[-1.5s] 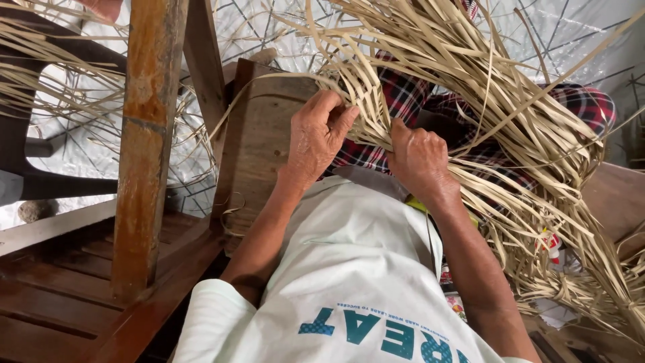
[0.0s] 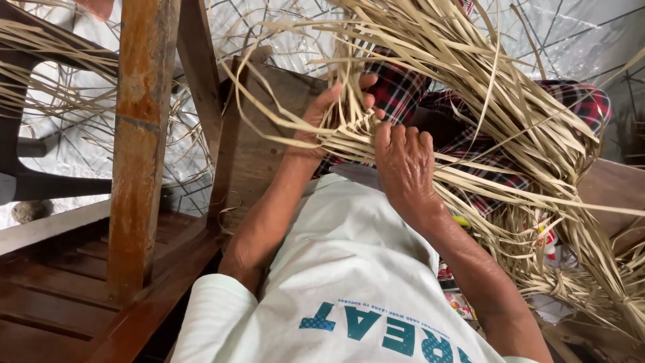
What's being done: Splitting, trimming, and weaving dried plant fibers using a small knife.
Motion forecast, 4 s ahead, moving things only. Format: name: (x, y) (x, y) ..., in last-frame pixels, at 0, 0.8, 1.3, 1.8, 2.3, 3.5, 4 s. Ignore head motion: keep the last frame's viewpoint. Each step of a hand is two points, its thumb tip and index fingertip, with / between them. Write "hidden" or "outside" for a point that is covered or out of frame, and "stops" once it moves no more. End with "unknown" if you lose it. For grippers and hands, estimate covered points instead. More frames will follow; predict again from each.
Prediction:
partly woven bunch of dried fiber strips: (355, 133) (352, 132) (379, 121) (381, 108) (359, 121) stops
left hand: (336, 87)/(370, 80) (324, 73)/(328, 62) (225, 4)/(244, 1) (323, 177)/(317, 162) (337, 129)/(342, 109) (349, 115)/(349, 111) (349, 122)/(354, 121)
right hand: (390, 139)/(388, 132) (370, 163)/(384, 138) (415, 128)/(416, 128) (419, 126)/(408, 118) (409, 139)/(397, 130) (447, 179)/(440, 168) (495, 269)/(519, 203)

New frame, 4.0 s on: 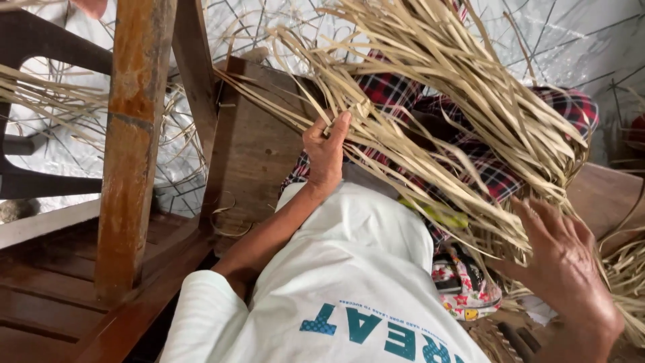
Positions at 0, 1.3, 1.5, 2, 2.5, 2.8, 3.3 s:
partly woven bunch of dried fiber strips: (357, 117) (370, 113) (369, 111) (370, 114) (377, 115) (374, 116) (376, 121)
left hand: (345, 120)/(350, 119) (376, 128)/(372, 137) (369, 117)/(373, 120) (356, 113)/(361, 105) (368, 111)/(371, 106) (347, 122)/(338, 145) (360, 134)/(357, 144)
right hand: (489, 267)/(513, 201) (244, 47)/(255, 64) (236, 25)/(241, 32) (363, 130)/(396, 115) (374, 154)/(403, 98) (450, 138)/(482, 79) (435, 97)/outside

